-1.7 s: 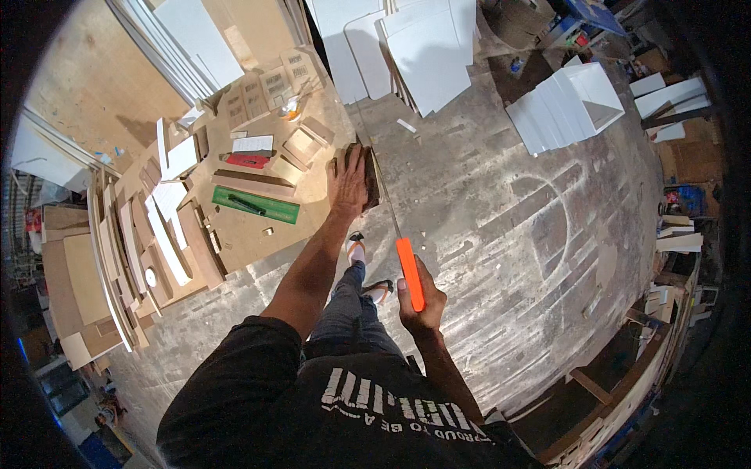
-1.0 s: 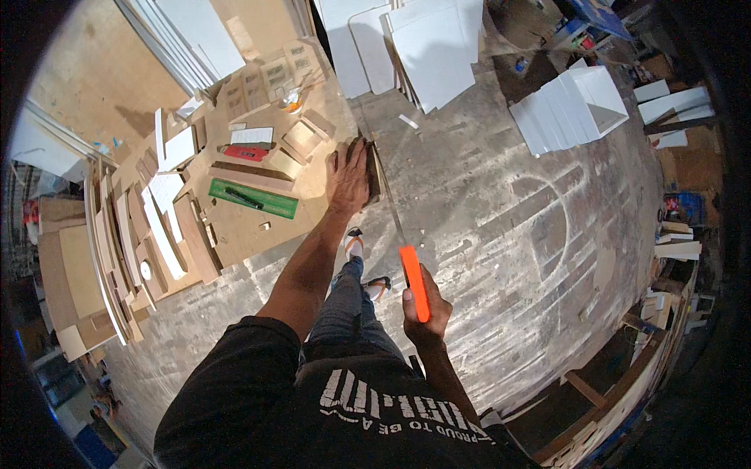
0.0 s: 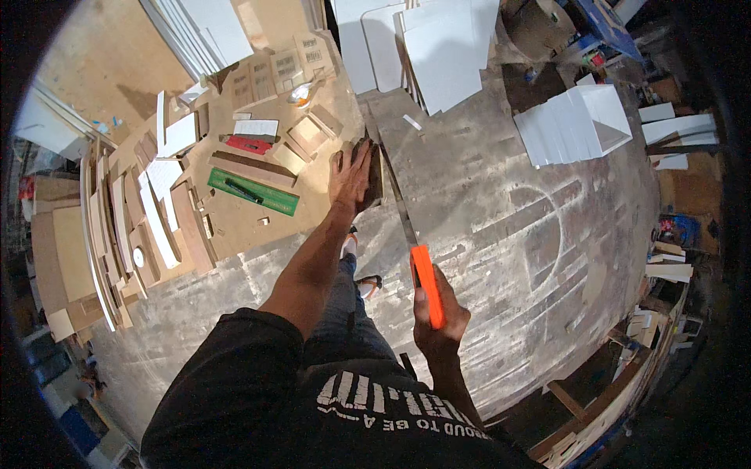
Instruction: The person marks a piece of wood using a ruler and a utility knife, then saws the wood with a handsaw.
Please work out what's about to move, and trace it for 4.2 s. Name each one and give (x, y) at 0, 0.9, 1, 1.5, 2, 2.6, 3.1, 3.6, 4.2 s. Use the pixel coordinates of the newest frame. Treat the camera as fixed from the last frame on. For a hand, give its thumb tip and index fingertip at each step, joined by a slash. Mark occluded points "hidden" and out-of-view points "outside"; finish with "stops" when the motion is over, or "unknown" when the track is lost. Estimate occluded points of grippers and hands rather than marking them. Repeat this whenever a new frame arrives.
orange-handled handsaw: (408, 227) (413, 219) (410, 220) (406, 217) (397, 205) (397, 205) (380, 148) (386, 148) (392, 184)
left hand: (361, 173)/(370, 143) (373, 175)/(373, 146) (373, 174)/(373, 145) (373, 174)/(372, 145) (356, 171)/(361, 143) (367, 178)/(367, 149) (378, 179)/(372, 149) (383, 173)/(383, 147) (370, 174)/(368, 148)
right hand: (419, 288)/(432, 266) (426, 272)/(437, 253) (424, 274)/(434, 253) (421, 270)/(429, 247) (410, 253)/(417, 233) (404, 254)/(412, 234) (387, 191)/(397, 168) (400, 198)/(410, 169) (400, 229)/(407, 198)

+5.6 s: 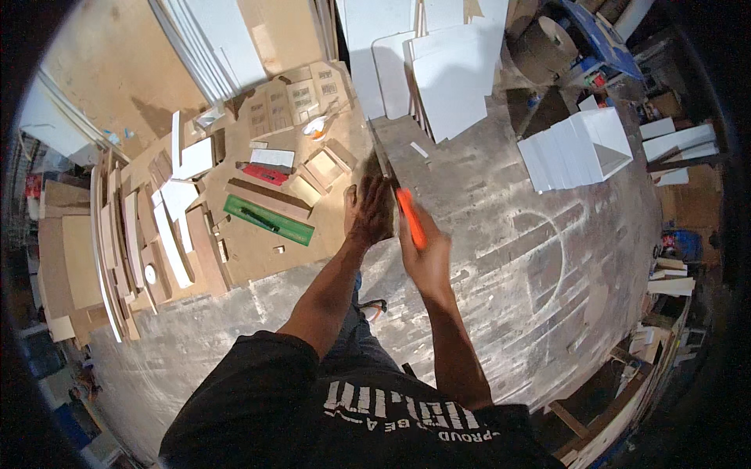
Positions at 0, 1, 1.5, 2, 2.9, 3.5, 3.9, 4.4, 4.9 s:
orange-handled handsaw: (398, 188) (403, 186) (405, 175) (399, 219) (390, 209) (389, 187) (392, 189) (405, 225) (406, 218)
right hand: (402, 222)/(411, 197) (408, 212)/(414, 191) (408, 205)/(413, 189) (408, 259)/(414, 233) (404, 245)/(408, 221) (397, 215)/(402, 195) (397, 227)/(405, 205) (409, 269)/(421, 242) (413, 275)/(429, 239)

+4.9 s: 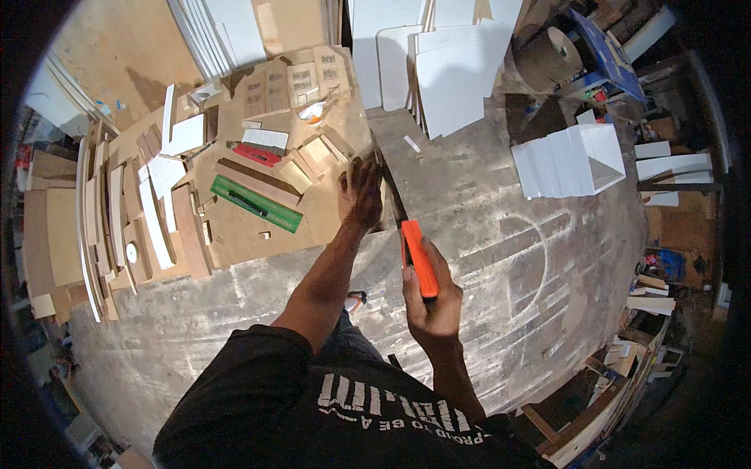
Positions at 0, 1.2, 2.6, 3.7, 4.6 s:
orange-handled handsaw: (401, 213) (391, 156) (394, 204) (392, 205) (393, 167)
right hand: (403, 272)/(423, 236) (396, 180)/(402, 167) (411, 218)/(415, 202) (401, 246)/(413, 221) (397, 191)/(403, 176)

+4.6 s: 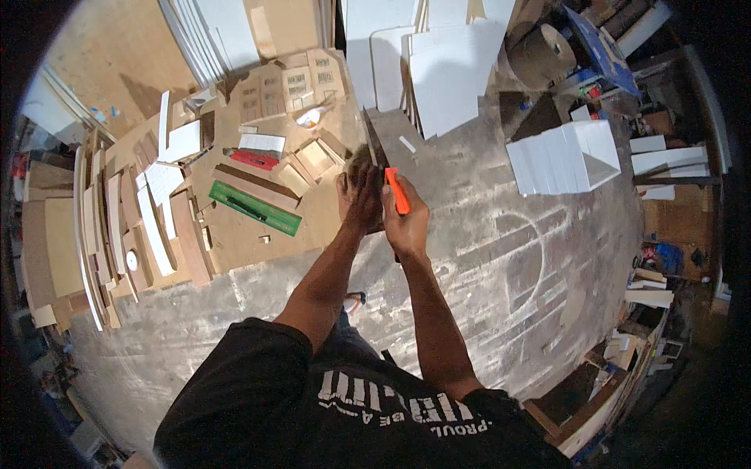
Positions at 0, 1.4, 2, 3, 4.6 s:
orange-handled handsaw: (385, 168) (392, 165) (384, 168) (391, 168) (385, 184)

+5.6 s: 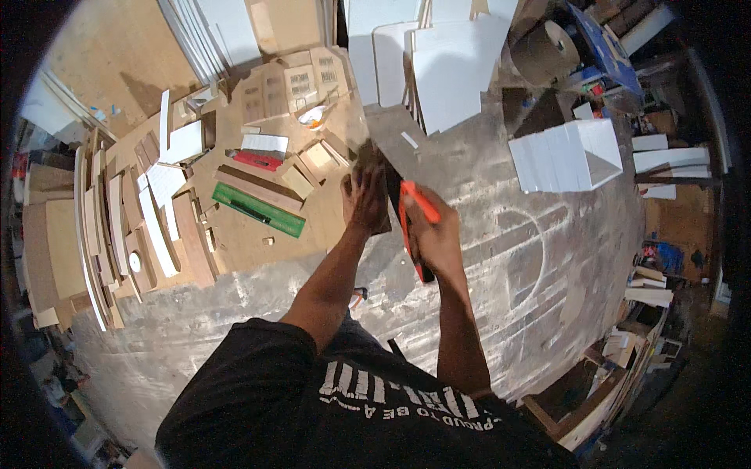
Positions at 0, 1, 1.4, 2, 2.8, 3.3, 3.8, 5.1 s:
orange-handled handsaw: (401, 199) (403, 195) (399, 205) (454, 287) (453, 289) (402, 251) (401, 260) (431, 289)
left hand: (382, 191)/(379, 169) (384, 186)/(381, 164) (380, 189)/(377, 168) (383, 204)/(379, 177) (358, 193)/(377, 179) (377, 207)/(378, 174) (380, 218)/(381, 174) (360, 196)/(382, 175)
right hand: (407, 197)/(410, 190) (409, 186)/(412, 180) (405, 206)/(407, 199) (464, 298)/(464, 289) (457, 342)/(456, 326) (406, 303)/(412, 287) (398, 311)/(404, 295) (420, 339)/(429, 325)

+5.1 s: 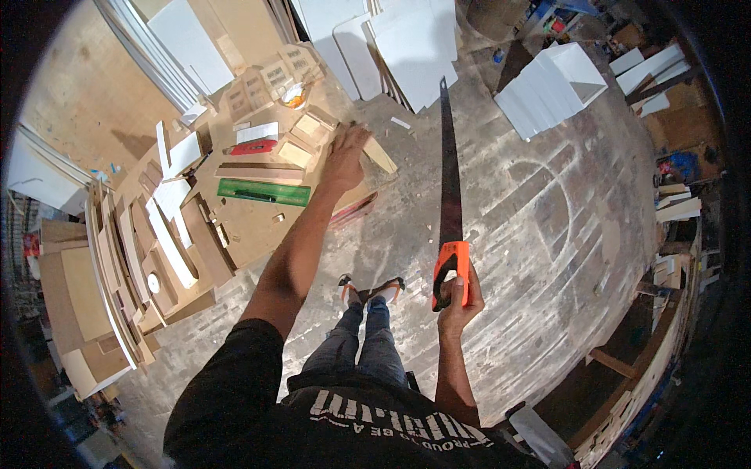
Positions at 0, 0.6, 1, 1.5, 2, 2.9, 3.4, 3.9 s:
orange-handled handsaw: (452, 217) (447, 222) (438, 180) (431, 139) (414, 132) (415, 137) (412, 135) (407, 141)
left hand: (354, 159)/(368, 132) (385, 160)/(379, 145) (375, 156)/(372, 139) (382, 158)/(375, 138) (384, 161)/(380, 143) (385, 166)/(380, 143) (385, 168)/(380, 145) (385, 156)/(381, 138)
right hand: (459, 275)/(465, 259) (454, 279)/(465, 256) (463, 188)/(460, 180) (452, 123)/(444, 127) (429, 116)/(426, 125) (436, 129)/(432, 132) (435, 128)/(431, 133) (425, 131)/(421, 136)

